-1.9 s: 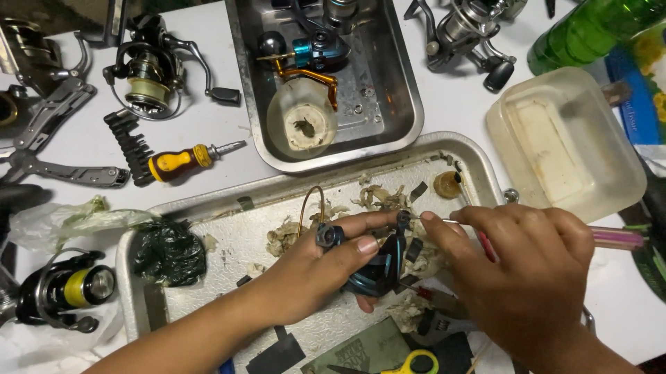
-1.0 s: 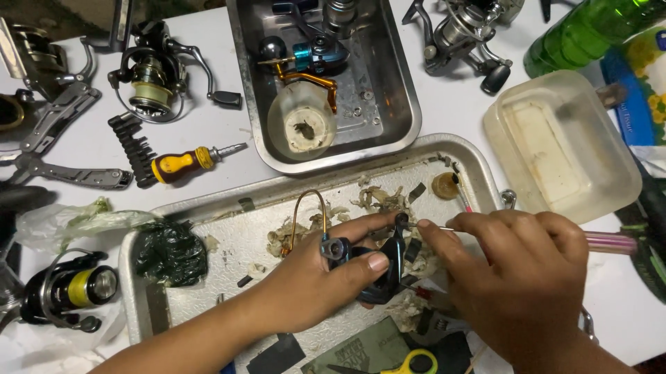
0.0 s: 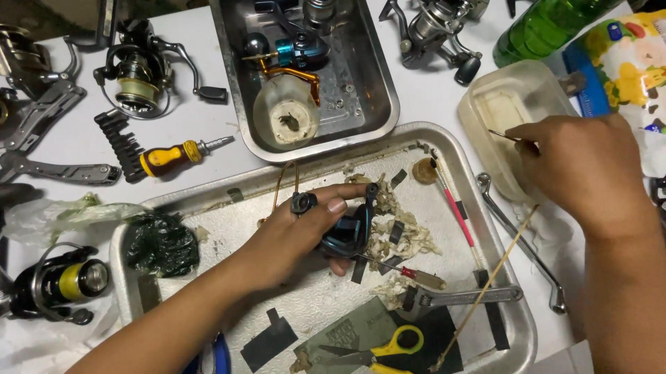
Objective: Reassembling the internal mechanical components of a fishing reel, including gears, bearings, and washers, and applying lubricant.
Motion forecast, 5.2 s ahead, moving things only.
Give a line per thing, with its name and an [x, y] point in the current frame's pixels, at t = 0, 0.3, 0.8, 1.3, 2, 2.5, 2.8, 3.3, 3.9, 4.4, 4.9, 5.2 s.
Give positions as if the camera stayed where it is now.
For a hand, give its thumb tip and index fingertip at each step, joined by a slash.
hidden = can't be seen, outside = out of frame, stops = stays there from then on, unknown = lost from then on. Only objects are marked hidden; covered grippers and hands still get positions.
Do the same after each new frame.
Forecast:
black and blue reel rotor with gold bail wire: [343, 229] [341, 228] [336, 224] [319, 219] [329, 217] [346, 240] [350, 242] [353, 248] [353, 251] [358, 248] [364, 257] [365, 258]
small dark piece of sandpaper: [396, 232] [396, 232] hidden hidden [399, 216] [400, 201] [399, 201] [383, 218] [383, 222] [387, 219] [394, 221] [397, 212]
left hand: [340, 205]/[369, 190] [339, 202]/[370, 191] [337, 200]/[371, 199] [328, 191]/[326, 225] [331, 192]/[355, 201] [344, 215]/[372, 212] [350, 215]/[382, 212] [356, 222]/[388, 219] [370, 241]/[397, 224] [380, 258]/[397, 220] [387, 282]/[403, 237] [390, 286]/[400, 214]
right hand: [531, 145]/[516, 132] [431, 216]/[423, 199] [426, 227]/[415, 214] [377, 268]/[357, 259] [408, 227]/[398, 215] [410, 210]/[406, 197] [405, 216]/[405, 209] [391, 234]/[390, 221] [396, 232]/[391, 221] [395, 222]/[397, 213] [402, 223]/[401, 217] [405, 216]/[408, 216]

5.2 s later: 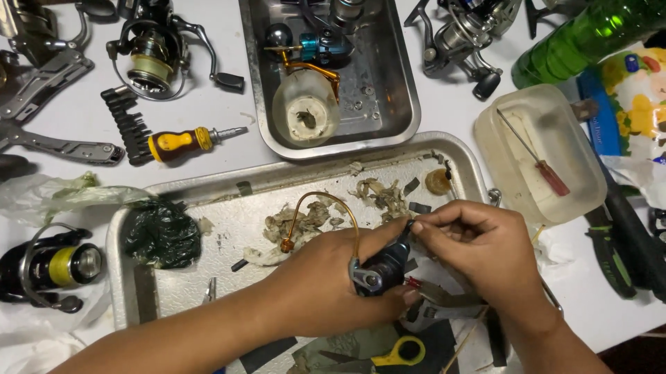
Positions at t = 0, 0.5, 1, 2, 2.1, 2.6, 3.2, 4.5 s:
black and blue reel rotor with gold bail wire: [382, 268] [379, 264] [375, 256] [373, 260] [372, 259] [374, 266] [378, 272] [385, 279]
small dark piece of sandpaper: [411, 222] [407, 219] [399, 225] [398, 209] [396, 210] [393, 206] [396, 200] [401, 203]
left hand: [408, 299]/[419, 225] [405, 292]/[417, 225] [401, 274]/[408, 245] [404, 291]/[391, 200] [401, 287]/[390, 202] [403, 298]/[387, 195] [410, 303]/[382, 190] [413, 308]/[383, 197]
right hand: [419, 227]/[422, 227] [411, 230]/[414, 222] [411, 228]/[408, 224] [408, 217]/[414, 211] [411, 220]/[410, 212] [403, 213]/[410, 212] [398, 204]/[398, 217] [402, 210]/[402, 216]

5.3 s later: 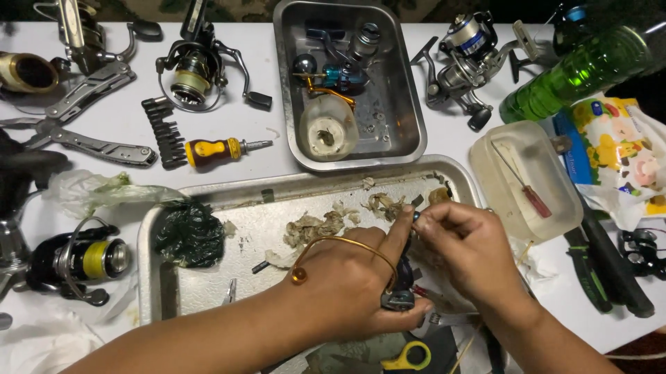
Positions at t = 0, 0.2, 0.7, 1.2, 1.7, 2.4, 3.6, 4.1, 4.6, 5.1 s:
black and blue reel rotor with gold bail wire: [401, 283] [399, 283] [394, 282] [393, 287] [392, 291] [390, 290] [380, 255] [381, 234] [384, 234] [383, 226]
small dark piece of sandpaper: [416, 215] [415, 217] [408, 220] [408, 225] [407, 230] [403, 229] [404, 233] [412, 227] [425, 224] [429, 226]
left hand: [428, 310]/[405, 205] [426, 312]/[405, 207] [422, 306]/[396, 210] [422, 320]/[401, 216] [420, 324]/[396, 222] [414, 319]/[399, 221] [381, 217]/[403, 236] [400, 237]/[397, 203] [402, 239]/[400, 204] [400, 243]/[410, 182]
right hand: [417, 221]/[418, 228] [421, 224]/[425, 220] [417, 234]/[421, 220] [416, 231]/[417, 233] [416, 237]/[413, 234] [409, 236]/[410, 234] [411, 236]/[407, 232] [423, 229]/[418, 230] [433, 227]/[426, 223] [436, 267]/[429, 250]

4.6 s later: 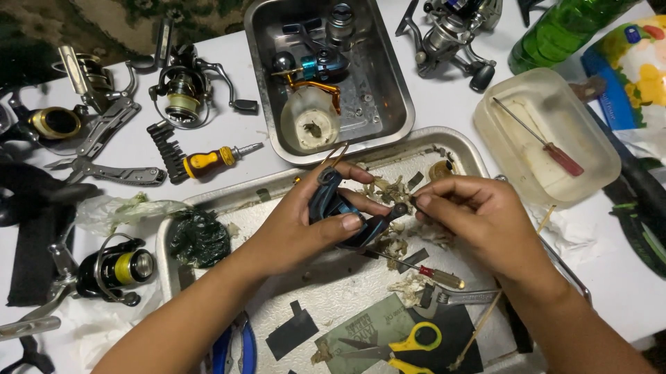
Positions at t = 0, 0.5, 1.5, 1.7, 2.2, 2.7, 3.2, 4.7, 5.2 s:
black and blue reel rotor with gold bail wire: [349, 216] [345, 209] [308, 194] [312, 196] [317, 196] [326, 197] [329, 201] [352, 224] [356, 228]
thin screwdriver with translucent red handle: [543, 141] [543, 141] [543, 141] [543, 141] [543, 141] hidden hidden [474, 213] [480, 196]
thin screwdriver with red and clear yellowish handle: [420, 270] [420, 270] [424, 252] [426, 233] [394, 277] [420, 273] stops
left hand: [360, 220]/[368, 185] [352, 224]/[374, 161] [296, 216]/[337, 131] [309, 226]/[342, 135] [310, 226]/[347, 141] [330, 228]/[353, 144] [335, 234]/[358, 148] [386, 271]/[365, 154] [389, 271]/[370, 159]
right hand: [421, 203]/[415, 199] [429, 244]/[419, 227] [415, 255]/[402, 246] [418, 243]/[405, 230] [397, 269]/[388, 262] [503, 119]/[503, 112] [511, 122]/[511, 114] [428, 190]/[392, 158] [418, 184]/[395, 165]

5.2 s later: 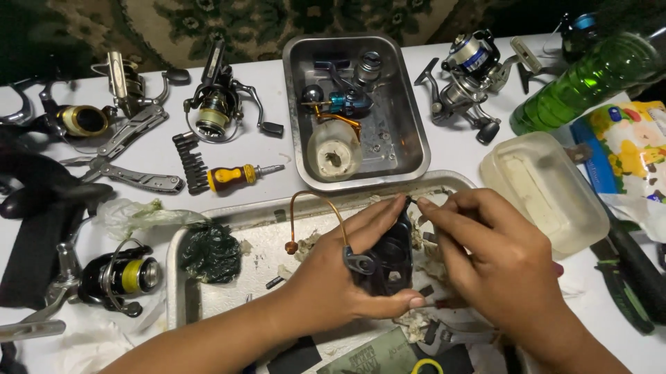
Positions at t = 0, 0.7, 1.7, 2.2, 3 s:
black and blue reel rotor with gold bail wire: [385, 260] [388, 263] [342, 181] [355, 206] [387, 127]
left hand: [415, 304]/[402, 196] [412, 306]/[415, 205] [366, 226]/[350, 151] [373, 241]/[378, 154] [384, 158]/[395, 116]
right hand: [441, 224]/[423, 204] [430, 223]/[429, 213] [493, 232]/[500, 226] [500, 247]/[511, 239] [483, 247]/[488, 240]

